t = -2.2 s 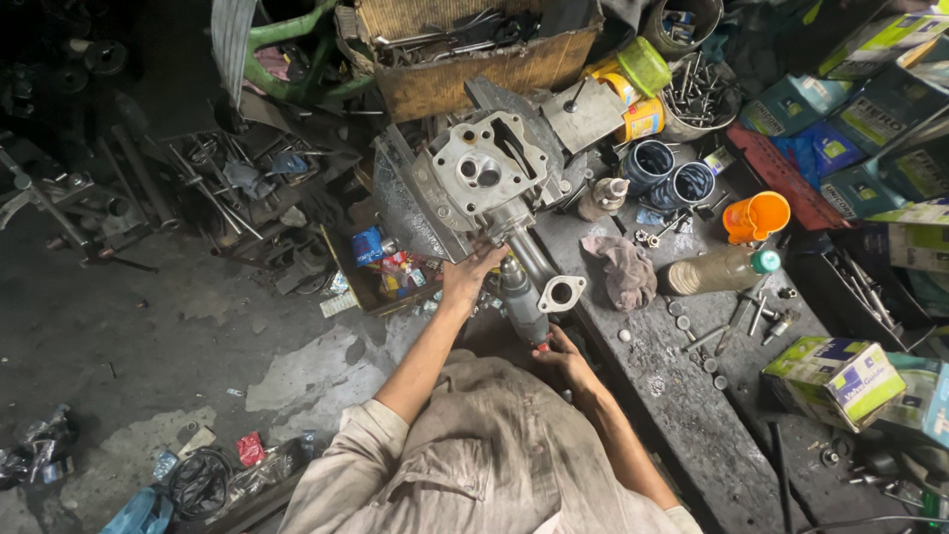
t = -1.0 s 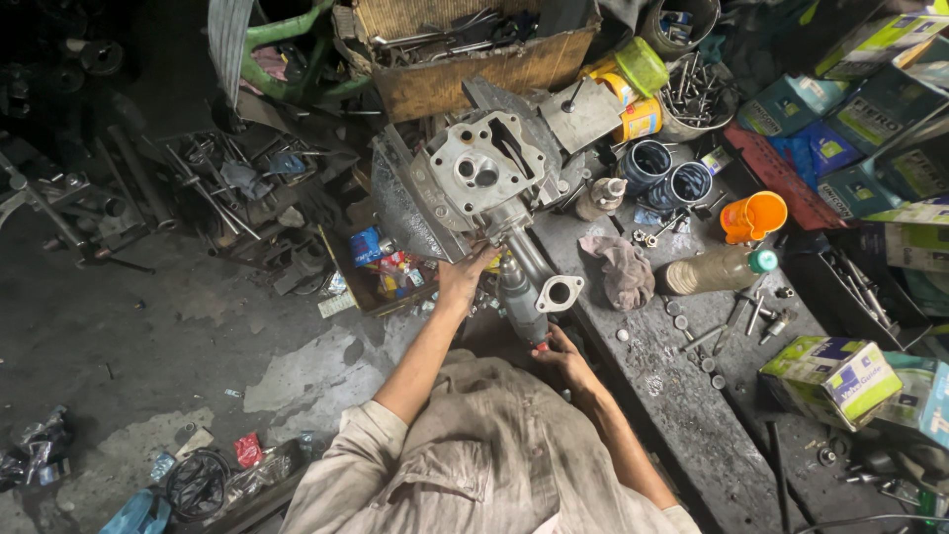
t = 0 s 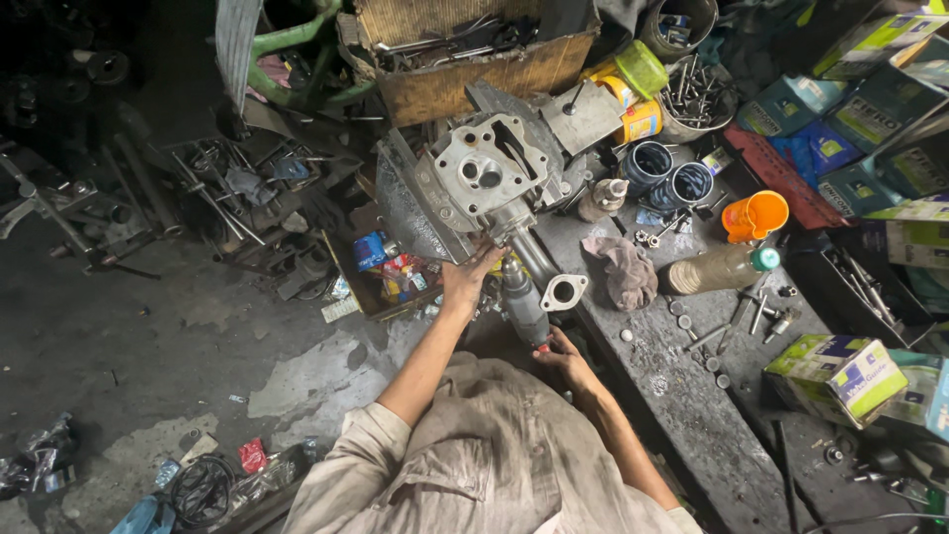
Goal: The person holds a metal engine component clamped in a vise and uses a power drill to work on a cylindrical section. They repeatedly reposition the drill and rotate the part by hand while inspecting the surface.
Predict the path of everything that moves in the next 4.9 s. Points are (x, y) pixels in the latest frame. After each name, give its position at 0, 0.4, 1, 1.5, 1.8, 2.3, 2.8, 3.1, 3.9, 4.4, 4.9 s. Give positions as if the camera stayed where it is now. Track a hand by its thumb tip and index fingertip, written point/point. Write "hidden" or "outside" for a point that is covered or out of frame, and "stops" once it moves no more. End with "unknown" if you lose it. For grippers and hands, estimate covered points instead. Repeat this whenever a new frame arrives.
left hand: (498, 251)/(482, 231) (498, 251)/(483, 231) (499, 249)/(481, 229) (504, 250)/(482, 228) (504, 251)/(483, 231) (506, 249)/(489, 231) (505, 249)/(489, 232) (507, 249)/(489, 229) (526, 302)/(517, 276) stops
right hand: (537, 357)/(536, 325) (537, 357)/(537, 323) (536, 354)/(537, 323) (541, 354)/(543, 321) (542, 354)/(546, 321) (541, 354)/(543, 319) (542, 354)/(543, 320) (542, 348)/(547, 318) (553, 313)/(527, 315) stops

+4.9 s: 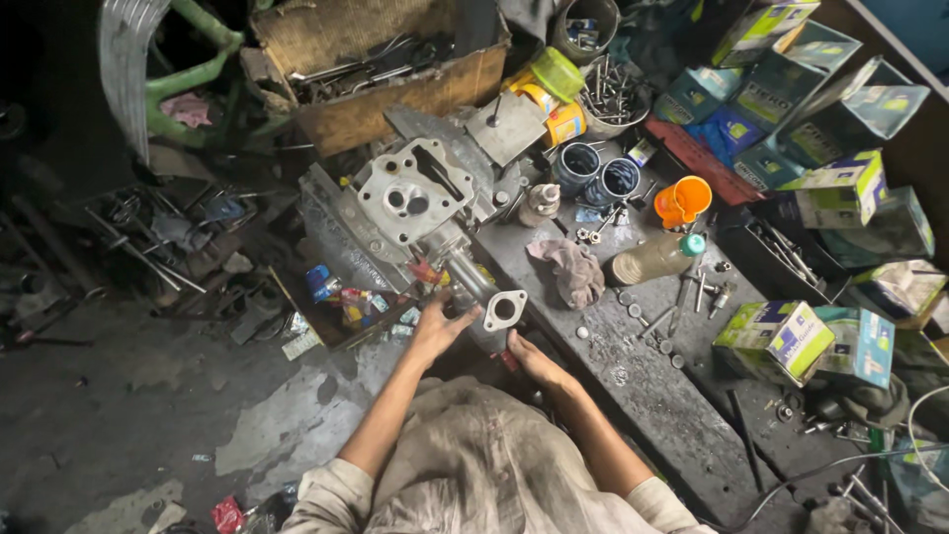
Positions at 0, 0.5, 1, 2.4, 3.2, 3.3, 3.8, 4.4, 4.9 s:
right hand: (506, 326)/(485, 338) (505, 327)/(487, 347) (506, 331)/(489, 340) (497, 351)/(505, 341) (497, 349)/(493, 330) (499, 350)/(498, 329) (494, 351)/(494, 327) stops

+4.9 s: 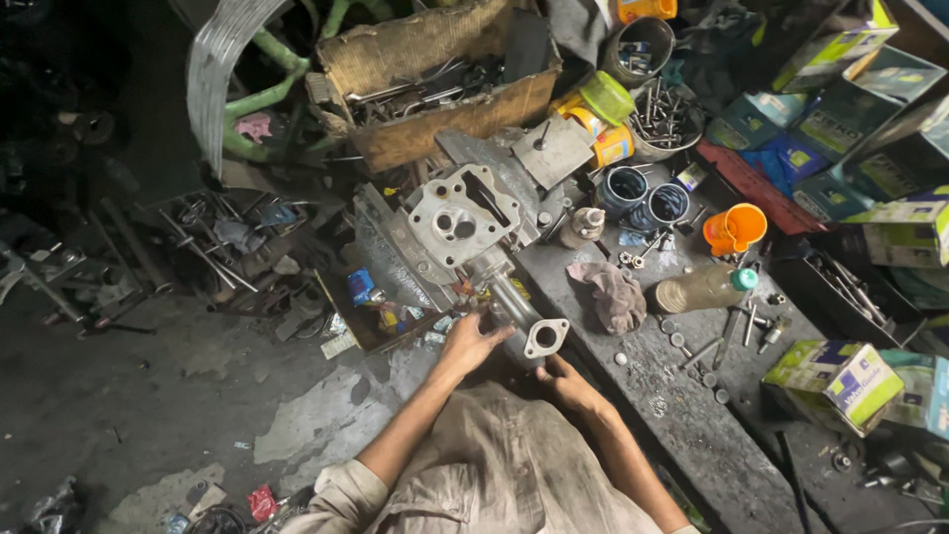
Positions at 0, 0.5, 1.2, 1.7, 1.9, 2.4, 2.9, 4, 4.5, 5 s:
left hand: (513, 330)/(497, 303) (511, 329)/(495, 307) (509, 327)/(488, 315) (507, 326)/(489, 301) (507, 328)/(487, 303) (504, 326)/(486, 311) stops

